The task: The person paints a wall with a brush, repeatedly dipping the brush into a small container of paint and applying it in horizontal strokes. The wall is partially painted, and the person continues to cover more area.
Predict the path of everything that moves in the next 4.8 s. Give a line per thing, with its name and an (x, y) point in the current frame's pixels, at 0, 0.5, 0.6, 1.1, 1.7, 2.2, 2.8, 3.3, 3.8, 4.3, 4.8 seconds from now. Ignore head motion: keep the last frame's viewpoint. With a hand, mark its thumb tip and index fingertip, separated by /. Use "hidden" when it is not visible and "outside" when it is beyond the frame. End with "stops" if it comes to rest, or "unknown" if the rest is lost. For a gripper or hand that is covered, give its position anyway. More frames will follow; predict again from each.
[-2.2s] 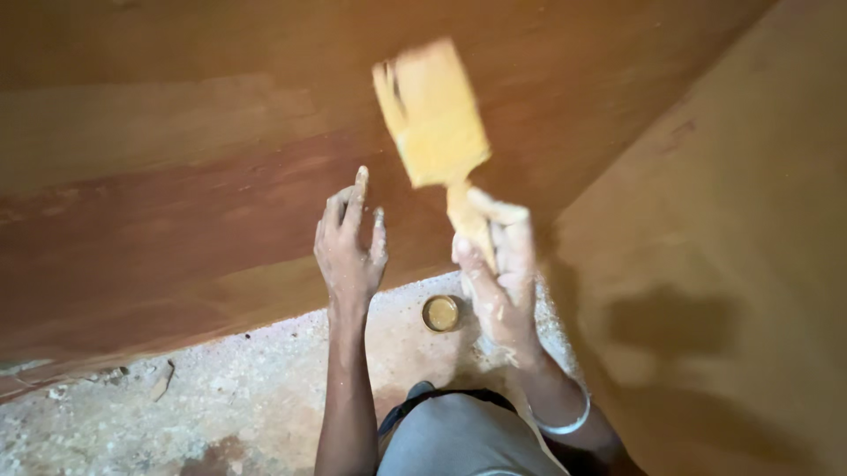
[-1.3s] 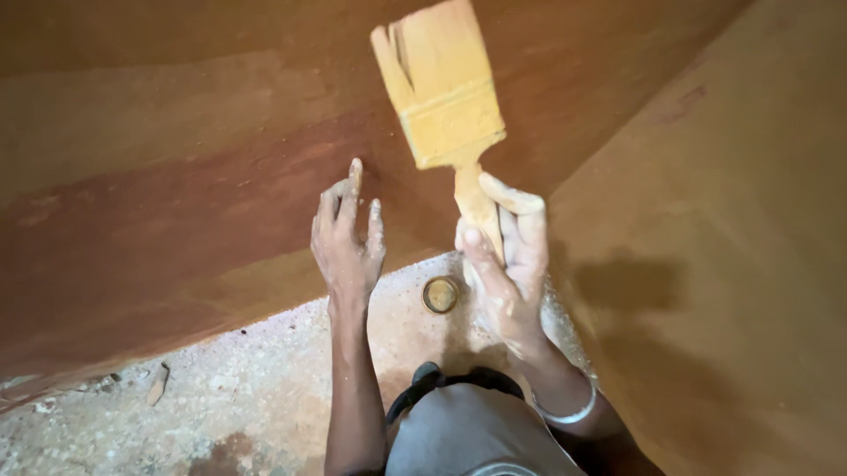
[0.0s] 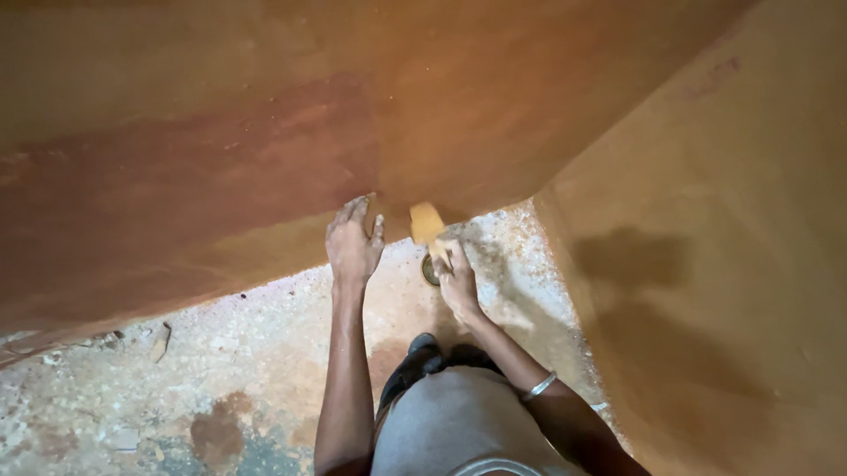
wide yellow paintbrush: (431, 235) (439, 191) (434, 223) (458, 186) (460, 194) (428, 251) (424, 205) (427, 206) (476, 214) stops
left hand: (378, 219)/(368, 195) (389, 217)/(379, 192) (391, 217)/(382, 192) (394, 213)/(385, 190) (371, 226)/(374, 194) (361, 230)/(364, 202) (361, 227)/(359, 204) (371, 222)/(366, 203) (394, 229)/(388, 213) (407, 237)/(400, 219) (421, 241)/(412, 226)
right hand: (434, 253)/(436, 240) (447, 237)/(454, 219) (442, 253)/(448, 238) (469, 248)/(473, 227) (478, 238)/(477, 219) (434, 269)/(434, 256) (437, 252)/(442, 238) (446, 256)/(446, 236) (492, 254)/(491, 238) (498, 257)/(494, 241) (495, 254)/(491, 234)

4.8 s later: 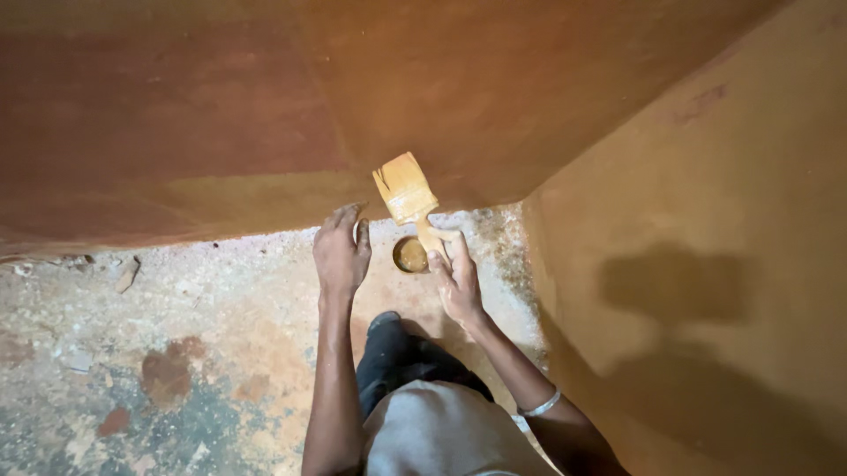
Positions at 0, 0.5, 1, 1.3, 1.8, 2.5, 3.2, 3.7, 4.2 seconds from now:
wide yellow paintbrush: (414, 208) (409, 207) (377, 209) (325, 207) (268, 204) (247, 239) (199, 258) (244, 253) (348, 260)
left hand: (363, 222)/(358, 205) (364, 219)/(361, 200) (323, 210)/(321, 185) (300, 173)/(292, 122) (292, 162)/(309, 120) (318, 161)/(315, 114) (259, 169)/(296, 128) (263, 178)/(286, 130) (347, 283)/(348, 281)
right hand: (431, 251)/(434, 230) (430, 251)/(432, 232) (416, 248)/(419, 230) (391, 250)/(396, 234) (367, 250)/(380, 232) (367, 271)/(377, 249) (336, 279)/(350, 260) (346, 280)/(364, 264) (387, 290)/(396, 283)

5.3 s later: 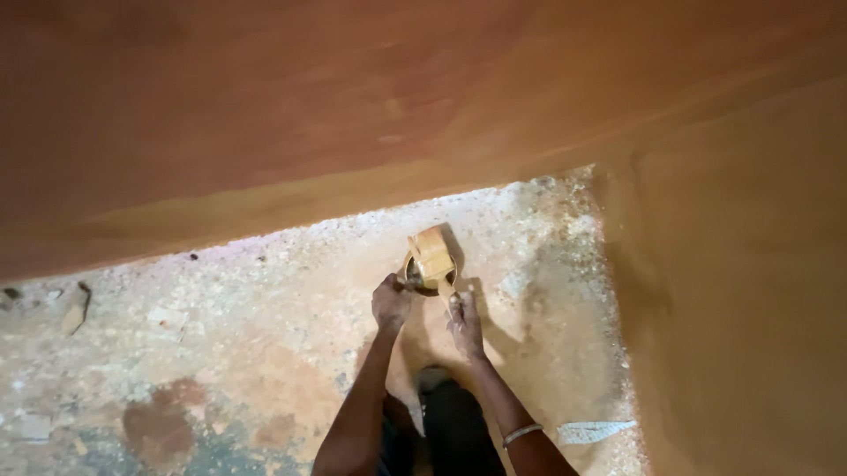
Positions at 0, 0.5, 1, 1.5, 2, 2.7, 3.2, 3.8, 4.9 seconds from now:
wide yellow paintbrush: (438, 267) (384, 305) (374, 330) (374, 330) (374, 330) (364, 334) (313, 362) (339, 344) (341, 338)
small round paint container: (425, 272) (395, 295) (380, 314) (385, 302) (398, 311) (404, 313) (410, 313) (419, 314) (424, 314)
left hand: (410, 286)/(403, 286) (378, 308)/(370, 318) (370, 318)/(362, 328) (371, 309)/(366, 318) (381, 319)/(375, 327) (391, 329)/(384, 337) (402, 333)/(392, 336) (412, 335)/(401, 341) (417, 336)/(406, 348)
right hand: (452, 294)/(450, 297) (414, 322)/(414, 325) (434, 335)/(438, 336) (444, 357)/(450, 357) (450, 357)/(459, 355) (435, 348)/(447, 342) (466, 354)/(476, 347) (445, 330)/(446, 319) (450, 321)/(456, 321)

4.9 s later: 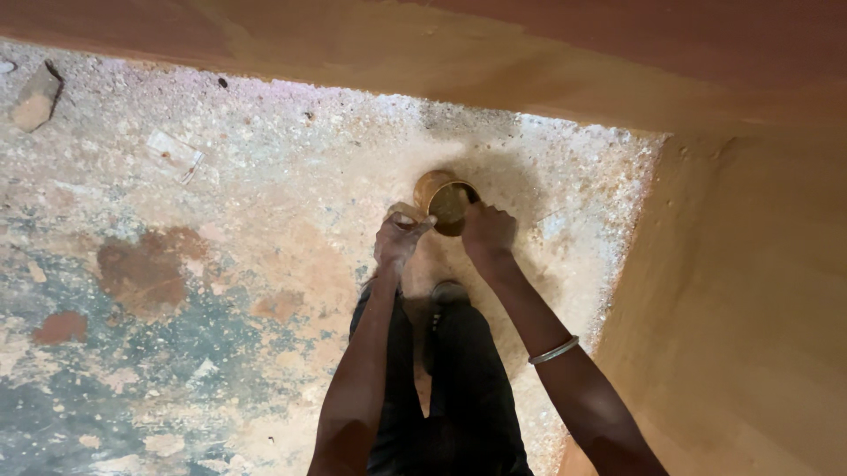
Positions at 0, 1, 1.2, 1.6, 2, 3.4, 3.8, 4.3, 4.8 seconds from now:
wide yellow paintbrush: (463, 202) (463, 233) (467, 238) (471, 243) (471, 244) (460, 242) (463, 247) (457, 236) (460, 239)
right hand: (473, 216)/(477, 217) (492, 247)/(485, 250) (500, 256)/(493, 251) (504, 262)/(496, 260) (507, 264)/(498, 260) (503, 285)/(490, 259) (506, 289)/(491, 263) (499, 279)/(495, 252) (493, 265)/(492, 247)

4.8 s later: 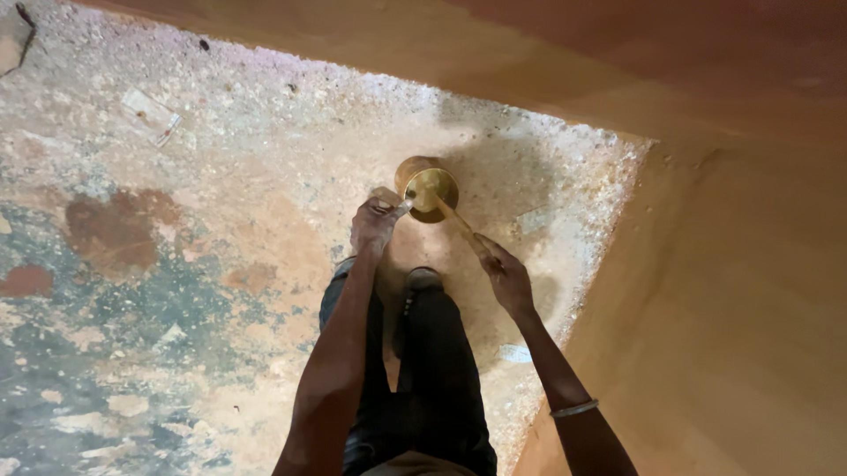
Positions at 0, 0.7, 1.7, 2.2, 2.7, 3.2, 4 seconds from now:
wide yellow paintbrush: (459, 225) (450, 217) (440, 196) (747, 109) outside outside outside
small round paint container: (426, 189) (426, 188) (393, 149) (664, 433) stops
left hand: (410, 205)/(395, 207) (409, 203)/(393, 208) (370, 157)/(353, 160) outside unknown
right hand: (481, 254)/(481, 236) (470, 245)/(482, 228) (450, 226)/(465, 200) (711, 197)/(669, 177) outside/(790, 86) outside (841, 204)/(758, 173)

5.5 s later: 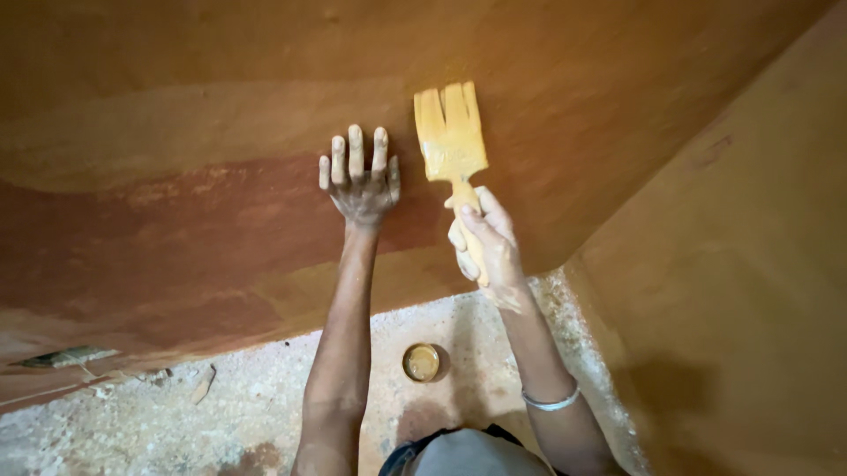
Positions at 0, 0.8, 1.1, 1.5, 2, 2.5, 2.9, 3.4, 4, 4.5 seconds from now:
wide yellow paintbrush: (457, 164) (477, 141) (453, 213) (447, 213) (463, 184) (461, 183) (464, 142) (469, 193) (455, 236) (489, 137)
right hand: (467, 206)/(453, 208) (491, 196)/(471, 194) (460, 245)/(454, 249) (454, 242)/(451, 248) (473, 223)/(461, 227) (473, 226)/(463, 229) (476, 191)/(463, 195) (480, 229)/(470, 235) (462, 265)/(457, 271) (503, 191)/(487, 191)

